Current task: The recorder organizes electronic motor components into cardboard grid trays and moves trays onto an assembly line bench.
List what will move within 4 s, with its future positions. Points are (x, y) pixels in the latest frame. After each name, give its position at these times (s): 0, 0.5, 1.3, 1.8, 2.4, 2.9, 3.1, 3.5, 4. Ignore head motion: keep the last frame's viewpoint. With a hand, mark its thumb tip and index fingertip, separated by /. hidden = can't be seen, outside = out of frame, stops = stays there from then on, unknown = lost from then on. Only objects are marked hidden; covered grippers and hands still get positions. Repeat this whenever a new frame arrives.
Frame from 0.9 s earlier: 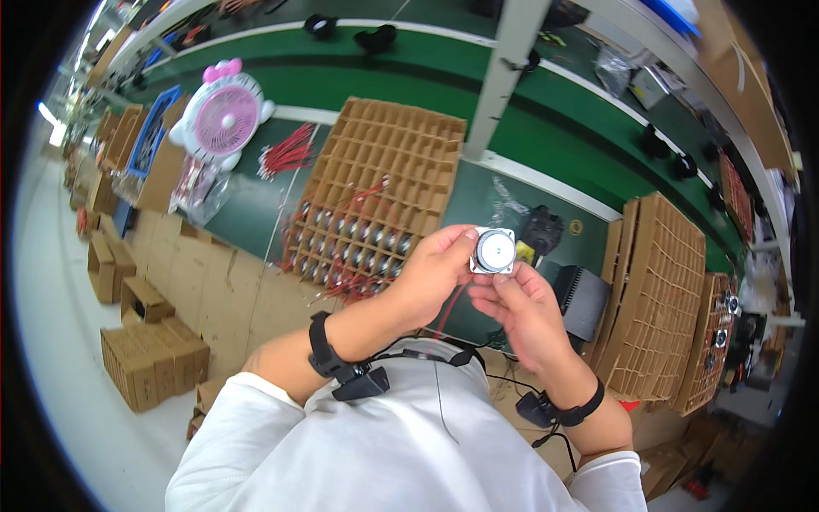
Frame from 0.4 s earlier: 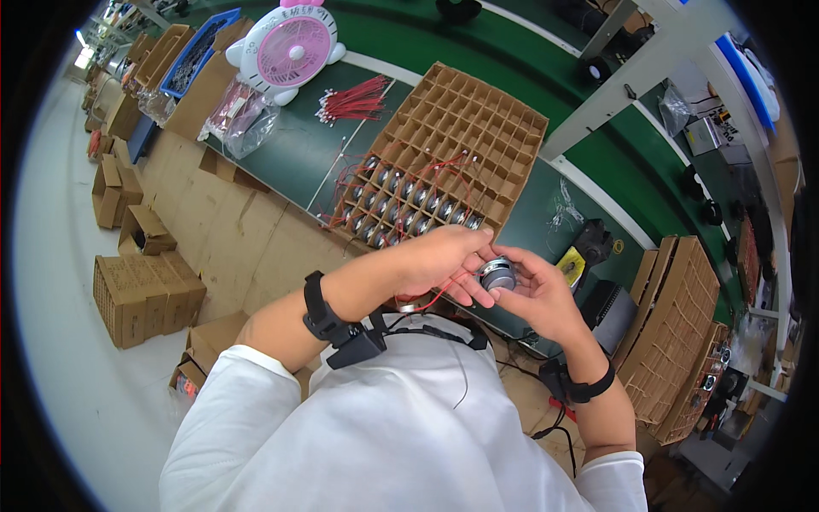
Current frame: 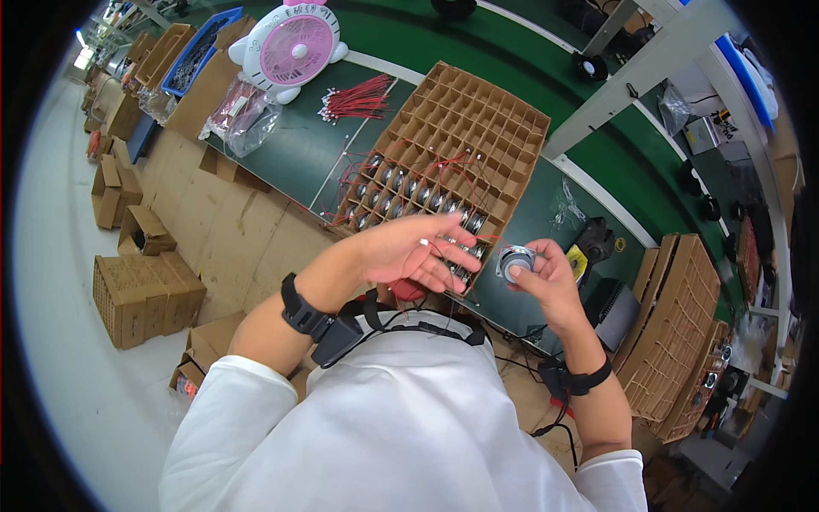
small round metal speaker with red wires: (516, 262) (502, 250) (489, 227) stops
left hand: (454, 215)/(472, 246) (483, 192)/(487, 194) (482, 185)/(486, 183) (431, 179)/(429, 155) (452, 211)/(456, 208) (453, 229)/(457, 226) (457, 234)/(461, 231) (464, 239)/(468, 240) (512, 269)/(519, 267)
right hand: (511, 270)/(519, 245) (500, 255)/(503, 237) (487, 244)/(504, 220) (593, 309)/(597, 299) (676, 366)/(679, 361) (668, 358)/(674, 340) (673, 360)/(678, 345) (677, 373)/(688, 360) (682, 363)/(696, 353)

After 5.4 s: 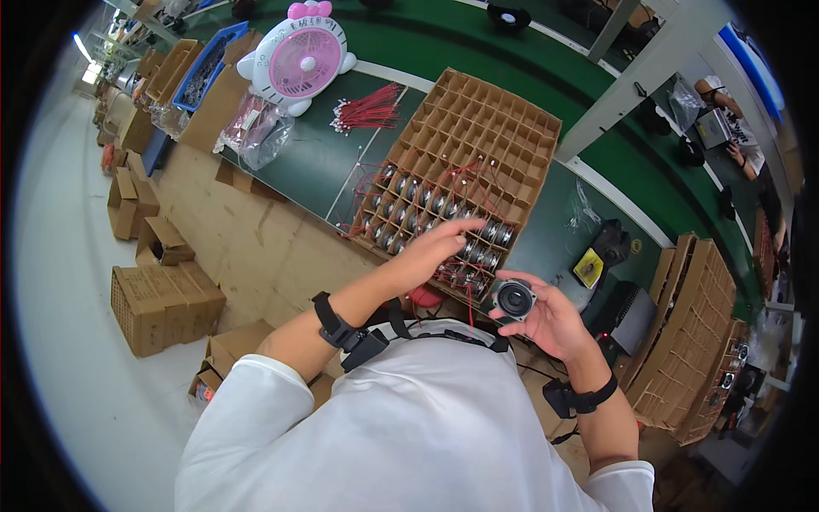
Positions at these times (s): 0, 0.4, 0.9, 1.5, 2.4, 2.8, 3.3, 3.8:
small round metal speaker with red wires: (514, 298) (503, 266) (421, 176) (394, 140) (394, 149) (394, 149) hidden hidden
left hand: (462, 235)/(482, 231) (463, 286)/(473, 294) (392, 181)/(395, 183) (378, 159)/(375, 155) (383, 156)/(386, 158) (393, 157)/(393, 157) (370, 145)/(368, 150) (367, 144)/(361, 138)
right hand: (535, 285)/(503, 273) (484, 294)/(495, 256) (429, 197)/(434, 170) (401, 156)/(400, 129) (425, 164)/(425, 144) (514, 267)/(513, 258) (652, 379)/(656, 380) (652, 416)/(650, 406)

